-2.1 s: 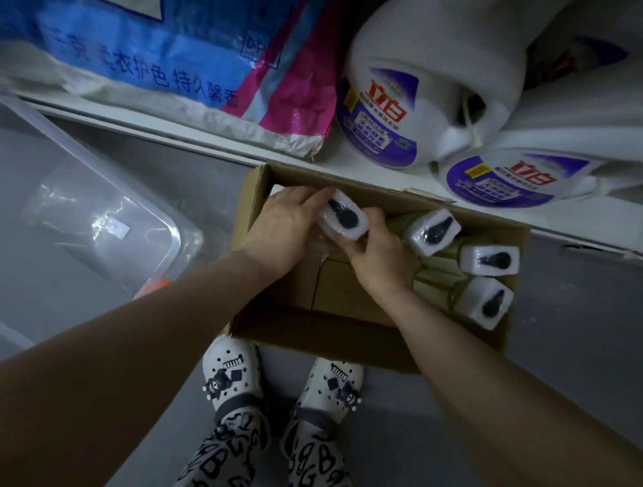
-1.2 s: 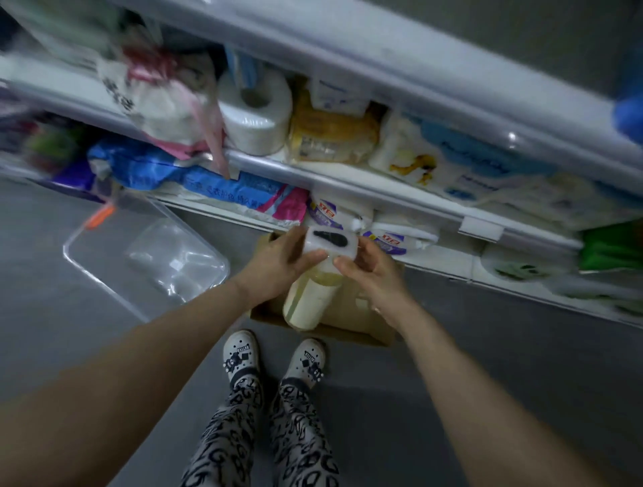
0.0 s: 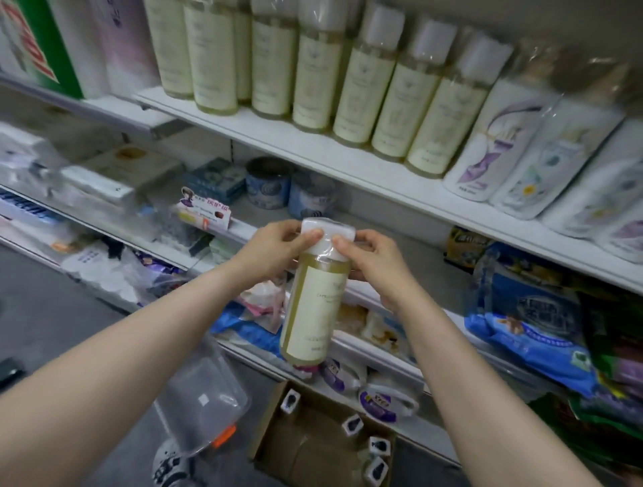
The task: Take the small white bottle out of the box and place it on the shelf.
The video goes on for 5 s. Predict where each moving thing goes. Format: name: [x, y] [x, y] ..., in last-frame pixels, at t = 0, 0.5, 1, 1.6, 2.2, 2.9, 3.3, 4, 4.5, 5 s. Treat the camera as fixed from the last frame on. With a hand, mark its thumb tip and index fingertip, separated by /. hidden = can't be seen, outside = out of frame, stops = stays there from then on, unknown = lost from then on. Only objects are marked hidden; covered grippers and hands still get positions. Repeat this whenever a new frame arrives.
pale yellow bottle with white cap: [315, 294] [272, 198] [241, 90] [234, 55] [253, 65] [259, 62] [265, 61] [258, 86] [258, 86] hidden
left hand: [322, 231]/[320, 234] [269, 116]/[274, 134] outside/[239, 12] outside [229, 92]/[225, 56] [229, 113]/[227, 72] [238, 119]/[233, 73] [275, 152]/[277, 125] [320, 274]/[325, 255] [308, 363]/[309, 345]
right hand: [331, 237]/[340, 236] [284, 129]/[300, 140] outside/[264, 16] outside [246, 100]/[261, 88] [237, 103]/[268, 87] [243, 102]/[273, 86] [299, 154]/[307, 134] [344, 283]/[346, 267] [337, 375]/[340, 359]

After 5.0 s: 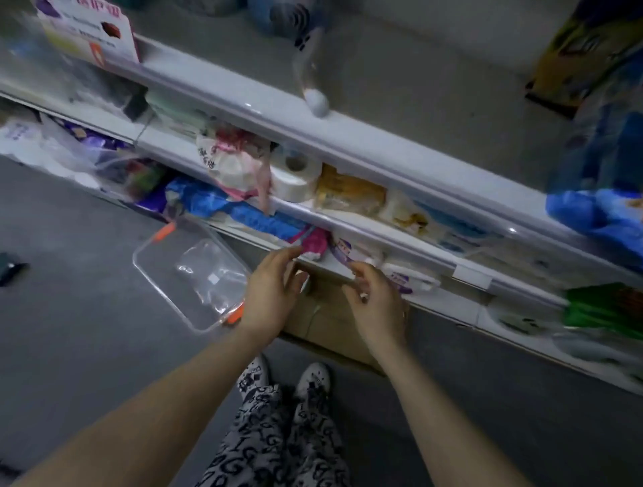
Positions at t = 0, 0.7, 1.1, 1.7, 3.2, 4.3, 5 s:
pale yellow bottle with white cap: [296, 283] [296, 283] [296, 283] [300, 291] [292, 305] [248, 247] hidden
left hand: [302, 274]/[302, 249] [289, 302]/[287, 286] [292, 299]/[288, 281] [299, 303]/[293, 284] [296, 268]/[299, 256] outside unknown
right hand: [344, 287]/[347, 265] [313, 301]/[313, 284] [309, 291]/[306, 272] [308, 298]/[303, 281] [313, 268]/[311, 260] outside unknown

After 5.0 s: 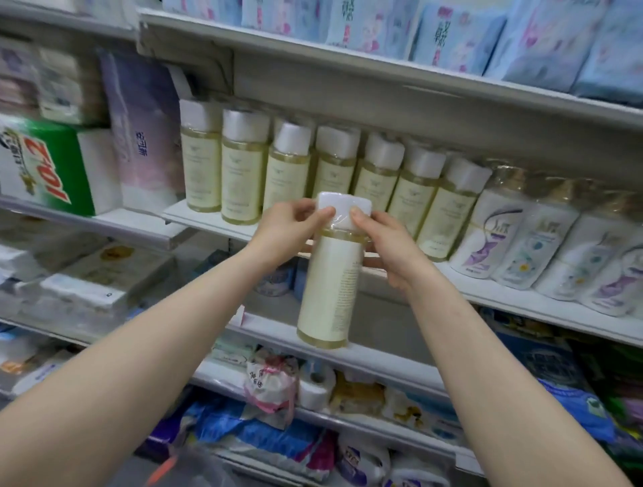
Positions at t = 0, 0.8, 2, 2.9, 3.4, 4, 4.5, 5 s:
pale yellow bottle with white cap: [333, 271] [330, 197] [327, 196] [329, 189] [331, 187] [338, 199] hidden hidden
left hand: [333, 208]/[328, 209] [334, 152]/[336, 146] [308, 213]/[309, 191] [313, 230]/[308, 193] [317, 230]/[311, 196] [373, 301]/[377, 285] [443, 432]/[442, 409] outside
right hand: [352, 208]/[346, 212] [352, 155]/[350, 149] [349, 201]/[346, 195] [316, 227]/[339, 210] [317, 228]/[340, 213] [394, 302]/[394, 284] [458, 442]/[452, 418] outside

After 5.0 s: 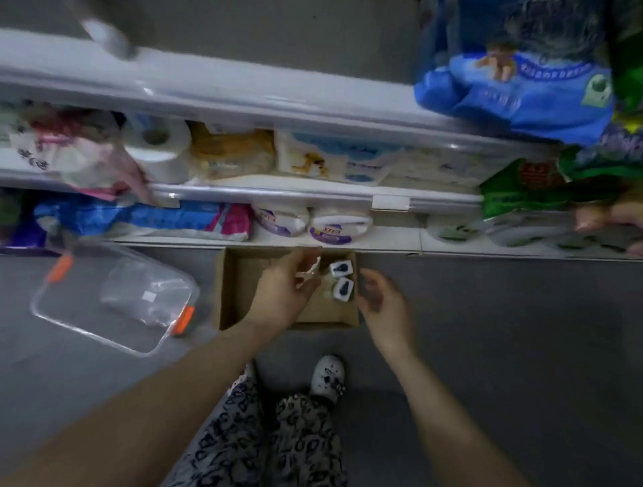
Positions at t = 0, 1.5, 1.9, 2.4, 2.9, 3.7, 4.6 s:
pale yellow bottle with white cap: [341, 290] [324, 298] [313, 296] [310, 290] [309, 290] [337, 283] hidden
left hand: [316, 279]/[317, 256] [329, 307]/[318, 291] [316, 303]/[307, 292] [309, 280]/[305, 271] [306, 259]/[305, 254] [352, 172]/[327, 176] unknown
right hand: [358, 298]/[357, 273] [327, 304]/[322, 283] [317, 301]/[314, 286] [316, 285]/[315, 272] [313, 266]/[319, 256] [374, 184]/[355, 164] unknown

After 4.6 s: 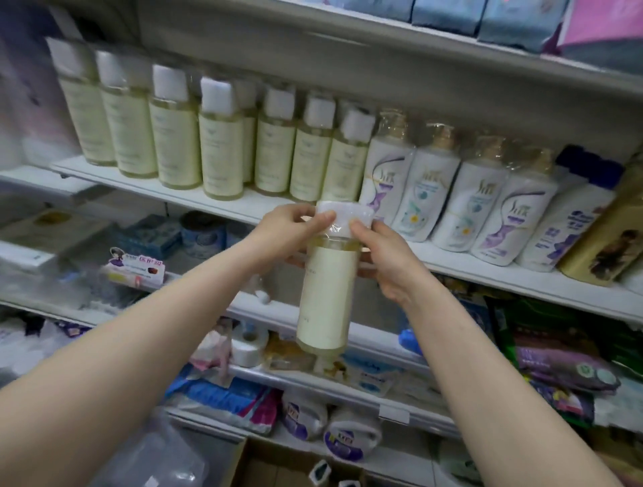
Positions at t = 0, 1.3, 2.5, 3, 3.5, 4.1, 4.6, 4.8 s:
pale yellow bottle with white cap: [331, 279] [258, 153] [253, 149] [258, 142] [259, 141] [268, 147] hidden hidden
left hand: [333, 212]/[323, 217] [253, 130]/[266, 140] [239, 183]/[241, 159] [254, 185]/[245, 158] [255, 184]/[246, 156] [297, 240]/[300, 222] [336, 366]/[337, 348] [336, 404]/[336, 384]
right hand: [349, 217]/[345, 217] [288, 143]/[291, 144] [253, 185]/[281, 170] [256, 180]/[278, 166] [255, 179]/[278, 165] [319, 243]/[321, 226] [356, 369]/[354, 353] [362, 409]/[360, 392]

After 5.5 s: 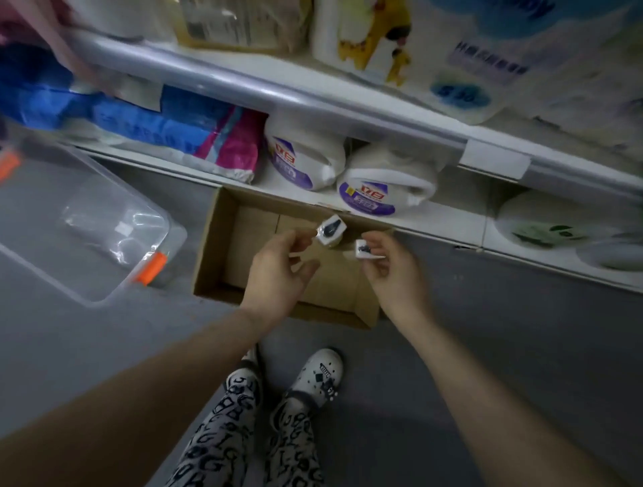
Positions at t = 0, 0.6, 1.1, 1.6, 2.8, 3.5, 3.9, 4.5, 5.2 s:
pale yellow bottle with white cap: [331, 232] [331, 232] [310, 246] [300, 250] hidden hidden hidden hidden hidden
left hand: [316, 263]/[315, 234] [324, 254]/[314, 226] [314, 258]/[303, 238] [304, 261]/[299, 240] [348, 185]/[345, 151] unknown
right hand: [364, 263]/[361, 237] [342, 244]/[339, 217] [323, 254]/[317, 228] [303, 260]/[307, 242] [408, 212]/[385, 188] unknown

